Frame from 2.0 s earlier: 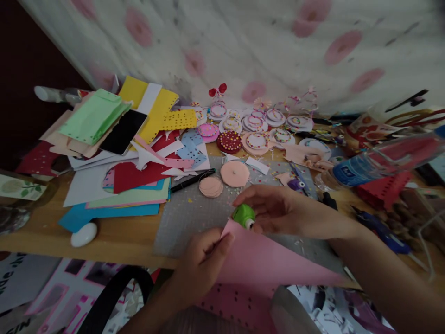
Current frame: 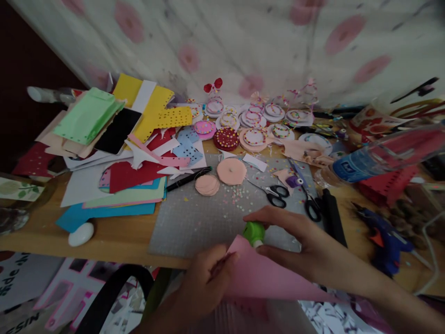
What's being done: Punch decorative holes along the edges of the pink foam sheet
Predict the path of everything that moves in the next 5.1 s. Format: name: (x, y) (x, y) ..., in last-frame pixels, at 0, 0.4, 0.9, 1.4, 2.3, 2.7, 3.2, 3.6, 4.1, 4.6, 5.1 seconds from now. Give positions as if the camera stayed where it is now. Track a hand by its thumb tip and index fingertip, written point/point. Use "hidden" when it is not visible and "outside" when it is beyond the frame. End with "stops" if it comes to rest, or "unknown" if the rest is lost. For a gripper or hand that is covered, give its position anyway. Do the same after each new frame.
pink foam sheet: (263, 277) (262, 276) (258, 268) (258, 263) (258, 256) (256, 254) (254, 249) (253, 246) (252, 249) (250, 248) (248, 248)
small green craft punch: (254, 233) (252, 233) (247, 227) (239, 230) (234, 219) (230, 216) (230, 210) (234, 208) (235, 211) (232, 213) (236, 210)
left hand: (235, 254)/(220, 274) (232, 253)/(219, 273) (230, 249)/(221, 269) (230, 247)/(229, 264) (229, 236)/(227, 253) (228, 231)/(226, 243) (240, 219)/(237, 208) (232, 220)/(229, 206) (230, 220)/(227, 209) (241, 222)/(237, 209) (226, 225)/(226, 204)
right hand: (258, 247)/(245, 224) (259, 248)/(242, 224) (253, 240)/(237, 219) (248, 243)/(231, 227) (238, 234)/(230, 229) (234, 224)/(226, 223) (233, 222)/(226, 218) (237, 219)/(227, 215) (236, 221)/(230, 218) stops

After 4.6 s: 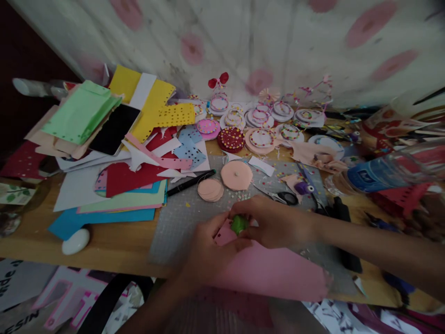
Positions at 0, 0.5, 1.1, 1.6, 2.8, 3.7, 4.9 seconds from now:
pink foam sheet: (260, 268) (257, 265) (256, 266) (251, 263) (245, 262) (241, 260) (234, 262)
left hand: (249, 238)/(244, 221) (232, 238)/(231, 213) (251, 252)/(236, 212) (247, 239)/(240, 208) (247, 236)/(242, 212) (222, 230)/(231, 217) (244, 238)/(235, 221)

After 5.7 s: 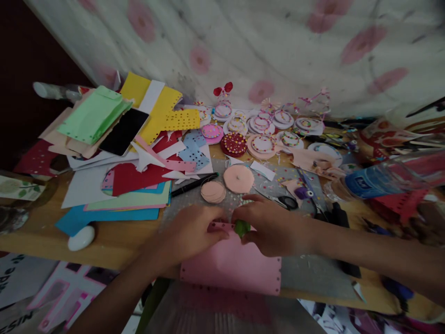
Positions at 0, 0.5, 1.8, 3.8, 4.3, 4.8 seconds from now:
pink foam sheet: (233, 260) (232, 264) (228, 263) (219, 264) (212, 261) (209, 265)
left hand: (228, 233)/(229, 227) (248, 245)/(246, 213) (251, 240)/(245, 212) (248, 241)/(247, 209) (219, 230)/(232, 215) (247, 249)/(242, 210)
right hand: (245, 240)/(239, 234) (246, 239)/(243, 245) (247, 232)/(242, 236) unknown

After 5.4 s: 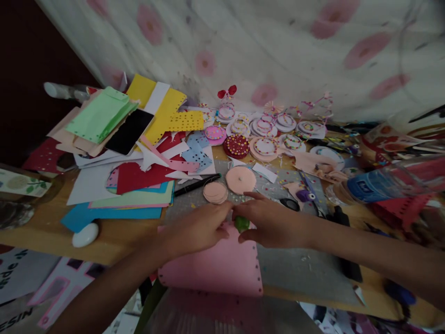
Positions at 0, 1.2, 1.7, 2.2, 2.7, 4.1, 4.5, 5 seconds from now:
pink foam sheet: (212, 262) (204, 262) (198, 261) (200, 265) (195, 290) (184, 304) (187, 293) (223, 263)
small green craft punch: (241, 223) (243, 226) (245, 211) (260, 203) (263, 205) (261, 207) (274, 210) (287, 251)
left hand: (228, 235)/(236, 216) (248, 254)/(246, 214) (226, 229)/(229, 230) (225, 224)/(218, 237) (214, 243)/(215, 257) (208, 251)/(205, 268) (207, 240)/(205, 256) (201, 254)/(204, 227)
right hand: (241, 242)/(237, 229) (243, 239)/(240, 238) (244, 223)/(236, 212) (265, 196)/(243, 200) (264, 197)/(251, 205) (249, 197)/(241, 192) (259, 195)/(253, 195) (260, 248)/(266, 260)

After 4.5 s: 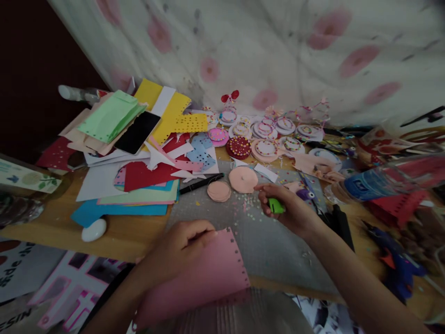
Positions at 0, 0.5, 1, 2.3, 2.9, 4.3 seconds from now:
pink foam sheet: (196, 280) (229, 252) (242, 258) (230, 266) (241, 277) (246, 284)
small green craft punch: (276, 205) (289, 241) (312, 243) hidden hidden hidden
left hand: (214, 232)/(212, 248) (209, 244)/(210, 220) (223, 265)/(204, 255) (228, 255)/(230, 245) (226, 248)/(226, 257) (218, 264)/(220, 274)
right hand: (262, 190)/(256, 192) (264, 239)/(270, 250) (285, 238)/(284, 231) (241, 256)/(244, 261) (238, 253)/(249, 269) (279, 277)/(299, 297)

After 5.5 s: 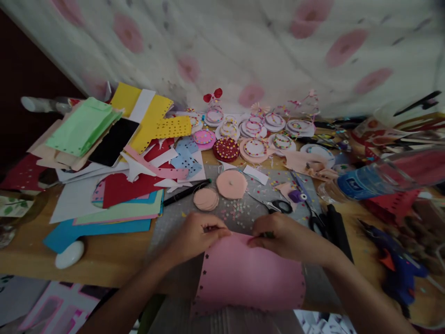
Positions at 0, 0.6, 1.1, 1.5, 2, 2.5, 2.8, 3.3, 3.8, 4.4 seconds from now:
pink foam sheet: (250, 270) (253, 276) (250, 282) (251, 283) (252, 281) (251, 281) (256, 290) (254, 293) (254, 291) (244, 280)
small green craft punch: hidden (253, 232) (238, 233) (234, 237) (230, 235) (231, 240) (235, 243) (233, 243) (232, 241) (229, 229)
left hand: (227, 230)/(228, 236) (225, 240)/(231, 246) (223, 240)/(229, 250) (222, 241)/(227, 242) (220, 239)/(226, 238) (220, 236)/(224, 237) (221, 239)/(227, 242) (221, 239)/(227, 242) (221, 237)/(226, 240) (241, 246)/(238, 221)
right hand: (247, 242)/(255, 250) (251, 246)/(247, 227) (242, 250)/(246, 233) (237, 252)/(233, 245) (233, 248)/(228, 242) (233, 256)/(227, 230) (236, 260)/(230, 249) (234, 261)/(228, 250) (232, 254)/(229, 248) (233, 240)/(226, 238)

